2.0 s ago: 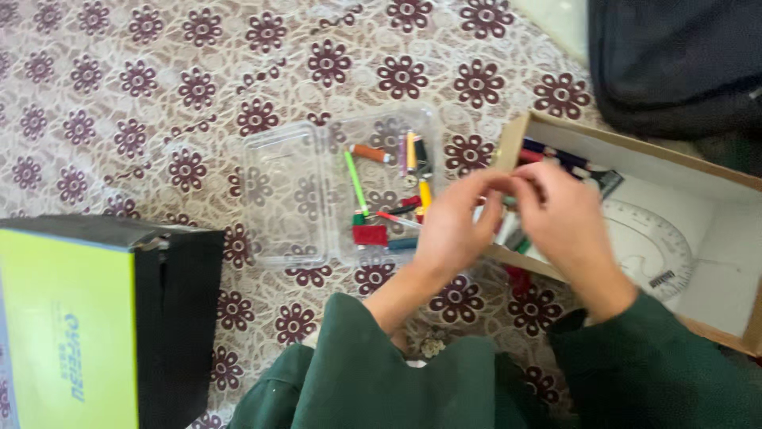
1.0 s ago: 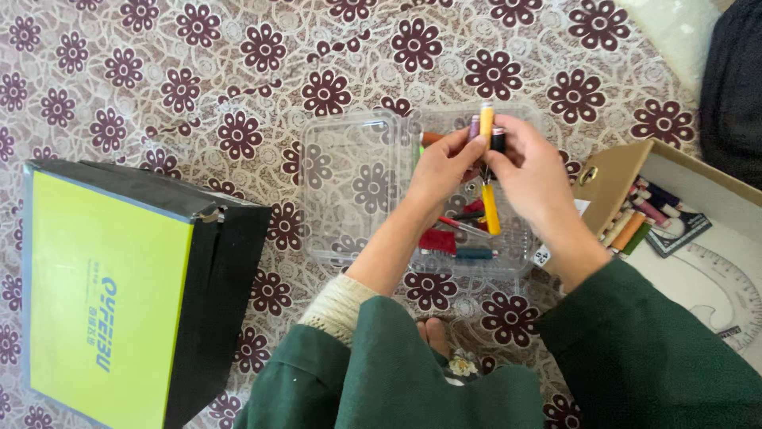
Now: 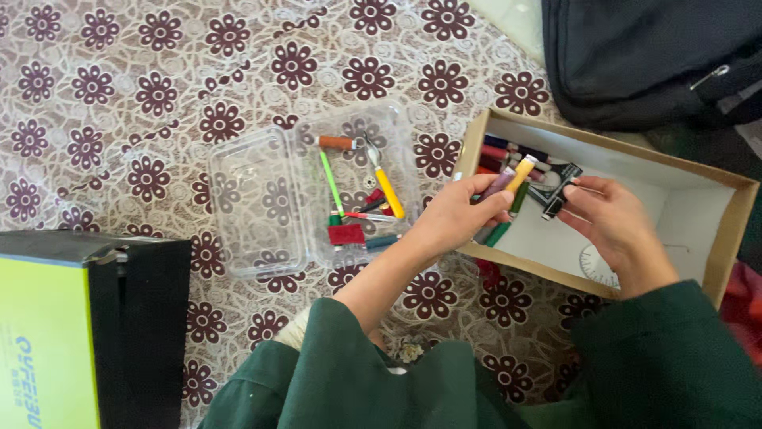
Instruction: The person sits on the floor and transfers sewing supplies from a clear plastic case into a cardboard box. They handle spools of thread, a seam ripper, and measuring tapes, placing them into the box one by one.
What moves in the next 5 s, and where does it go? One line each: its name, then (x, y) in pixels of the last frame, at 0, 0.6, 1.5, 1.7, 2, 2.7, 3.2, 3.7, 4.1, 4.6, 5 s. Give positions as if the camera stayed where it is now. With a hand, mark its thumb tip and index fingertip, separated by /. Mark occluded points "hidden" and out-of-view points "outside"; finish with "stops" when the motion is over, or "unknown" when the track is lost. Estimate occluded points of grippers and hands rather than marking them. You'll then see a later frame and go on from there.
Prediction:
black thread spool: (560, 194) (526, 205) (536, 205) stops
yellow thread spool: (520, 174) (527, 179) (537, 227) (509, 239) stops
mauve thread spool: (498, 184) (510, 185) (501, 190) (498, 193) (510, 221) (529, 201) (480, 230) (485, 227) stops
yellow-handled tracing wheel: (385, 184) (385, 184) (385, 184) (385, 184) (385, 184) (385, 184) (385, 184) (385, 184) (389, 173) (478, 179) (568, 223)
green pencil: (332, 185) (332, 185) (332, 185) (332, 185) (332, 185) (332, 185) (332, 185) (332, 185) (332, 185) (342, 170) (345, 158)
left hand: (508, 198)/(512, 193) (512, 201)/(516, 188) (505, 203)/(499, 183) (502, 203)/(499, 189) (511, 219)/(508, 217) (517, 200)/(520, 189) (476, 171)/(483, 160) (372, 168)/(371, 161) (378, 191)/(373, 166) (374, 202)/(357, 176) (359, 180)/(350, 165)
right hand: (572, 188)/(573, 182) (536, 197)/(539, 189) (540, 213)/(544, 204) (518, 228)/(523, 228) (518, 226)/(515, 226) (534, 194)/(540, 194) (489, 211)/(499, 210) (474, 174)/(472, 170) (406, 188)/(410, 185) (488, 189)/(501, 173) (563, 229)/(573, 217)

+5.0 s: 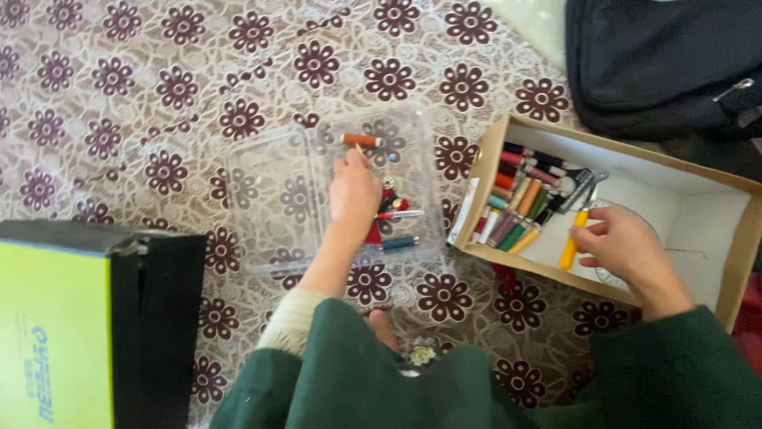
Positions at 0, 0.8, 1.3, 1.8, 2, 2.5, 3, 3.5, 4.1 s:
yellow-handled tracing wheel: (579, 223) (557, 231) stops
green pencil: (358, 153) (564, 219) (559, 216) stops
red and clear seam ripper: (399, 214) (399, 214) (399, 214) (399, 214) (399, 214) (403, 174) (395, 187) (409, 186) (424, 186)
black-handled seam ripper: (387, 203) (387, 203) (387, 203) (387, 203) (387, 203) (387, 203) hidden hidden (432, 225)
teal thread spool: (399, 243) (399, 243) (399, 243) (399, 243) (399, 243) (399, 243) (399, 243) (400, 236) (407, 183)
red fabric piece: (374, 234) (374, 234) (374, 234) (374, 234) (374, 234) (374, 234) (374, 234) (374, 234) (405, 163)
left hand: (370, 175)/(361, 160) (561, 221)/(542, 201) (520, 203)/(523, 197) (439, 170)/(441, 162) (380, 160)/(382, 156) (364, 172)/(366, 165) (363, 173)/(364, 165) (382, 201)/(382, 196) (382, 179)/(379, 159)
right hand: (573, 229)/(583, 218) (561, 208)/(547, 207) (561, 205)/(566, 211) (499, 191)/(499, 186) (409, 219)/(415, 212) (412, 189)/(417, 180) (402, 196)/(409, 191) (418, 245)/(425, 228) (413, 197)/(430, 197)

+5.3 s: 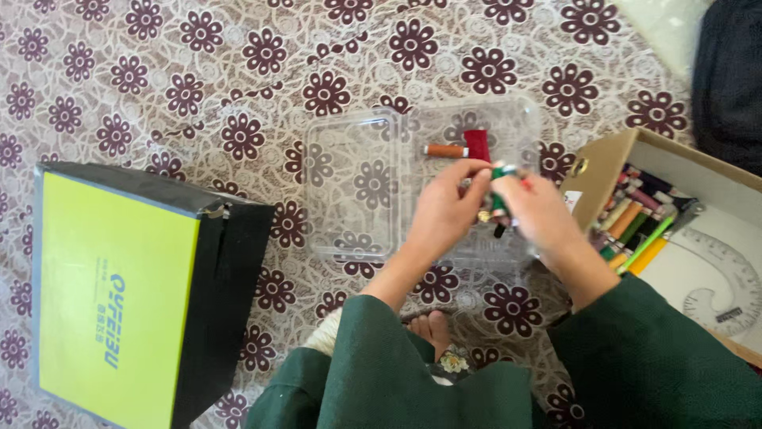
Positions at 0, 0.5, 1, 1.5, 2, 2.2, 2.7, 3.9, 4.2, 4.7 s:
red and clear seam ripper: (526, 185) (743, 192) (750, 248) (632, 250) (644, 256) (649, 258) (661, 265) stops
black-handled seam ripper: (500, 230) (601, 254) (701, 277) (666, 286) (635, 293) hidden hidden (666, 285) stops
teal thread spool: (514, 174) (696, 223) (758, 238) (639, 241) (624, 261) stops
green thread spool: (498, 191) (709, 189) (735, 245) (632, 238) (612, 255) stops
rust-orange thread spool: (445, 150) (445, 150) (445, 150) (445, 150) (445, 150) (445, 150) (445, 150) (462, 155) (465, 156) (426, 139)
metal bobbin: (472, 182) (472, 182) (472, 182) (472, 182) (472, 182) (472, 182) hidden (493, 174) hidden hidden
left hand: (486, 177)/(486, 170) (638, 215)/(637, 193) (685, 263)/(682, 246) (642, 225)/(650, 220) (626, 223)/(634, 217) (617, 224)/(625, 218) (508, 169)/(515, 160) (450, 166)/(458, 152) (461, 167)/(453, 153) (445, 127)/(437, 139)
right hand: (496, 178)/(488, 189) (681, 165)/(678, 179) (708, 224)/(692, 244) (600, 250)/(604, 248) (616, 262)/(615, 258) (603, 278)/(613, 272) (544, 205)/(549, 198) (481, 187)/(491, 165) (506, 173)/(505, 168) (441, 204)/(451, 189)

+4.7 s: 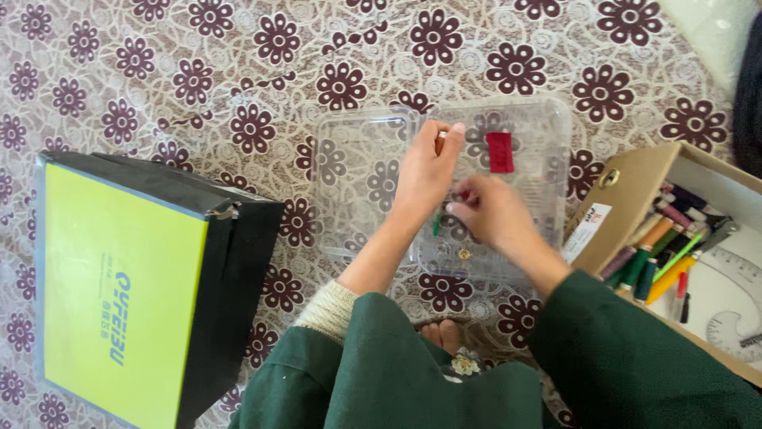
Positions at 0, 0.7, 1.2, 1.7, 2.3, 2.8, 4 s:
rust-orange thread spool: (441, 142) (479, 165) (674, 243) (678, 297) outside outside hidden
clear plastic case: (437, 191) (437, 191) (448, 195) (471, 244) (471, 244) (471, 244) hidden
left hand: (460, 129)/(450, 140) (502, 155)/(495, 162) (680, 263)/(650, 210) (676, 258)/(644, 217) outside outside unknown
right hand: (451, 208)/(462, 192) (496, 202)/(499, 199) (664, 261)/(681, 249) (677, 277)/(665, 263) outside outside unknown

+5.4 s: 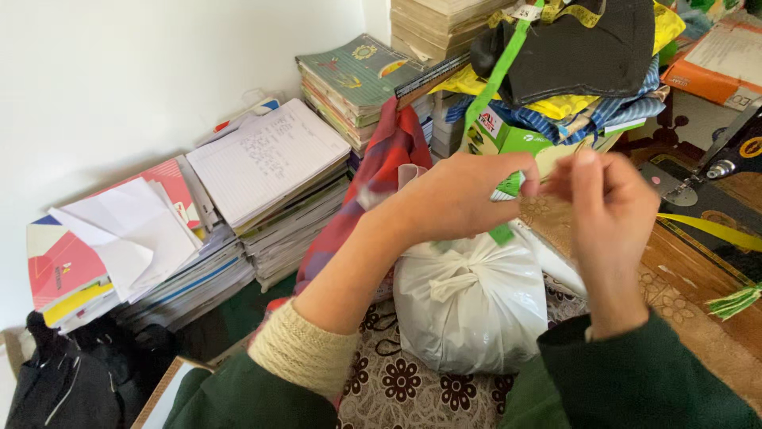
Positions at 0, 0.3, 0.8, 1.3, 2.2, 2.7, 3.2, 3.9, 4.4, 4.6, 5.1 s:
green measuring tape: (506, 185) (501, 181) (488, 170) (418, 282) outside hidden outside outside stops
yellow measuring tape: (560, 14) (560, 14) (542, 23) (470, 215) outside outside outside outside outside outside outside
left hand: (518, 210)/(530, 190) (516, 203)/(527, 183) (507, 181)/(514, 145) (479, 254)/(480, 208) outside unknown
right hand: (585, 157)/(564, 168) (558, 95)/(560, 83) (545, 50)/(551, 45) (479, 237)/(472, 225) outside outside outside outside outside outside outside

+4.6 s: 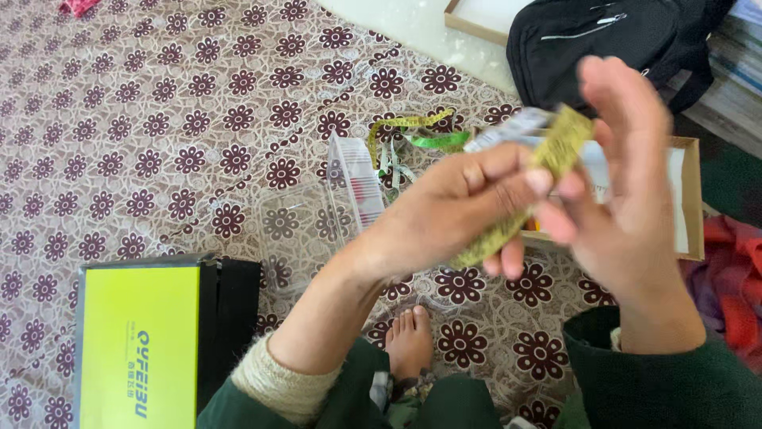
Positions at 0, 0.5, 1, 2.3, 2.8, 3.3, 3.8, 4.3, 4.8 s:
yellow measuring tape: (542, 167) (505, 137) (474, 108) (507, 149) (538, 161) (518, 164) (538, 147) (555, 219) (532, 179)
left hand: (540, 175)/(580, 192) (454, 129)/(493, 114) (408, 103)/(436, 49) (473, 153)/(452, 190) (508, 188)/(482, 190) (435, 143)/(409, 171) (512, 137)/(492, 174) (557, 174)/(521, 213) (492, 153)/(508, 143)
right hand: (550, 163)/(557, 128) (553, 154)/(534, 157) (489, 197)/(465, 202) (628, 178)/(661, 129) (580, 200)/(583, 173) (556, 201)/(556, 179) (572, 196)/(571, 178) (596, 174)/(571, 171) (554, 205)/(586, 201)

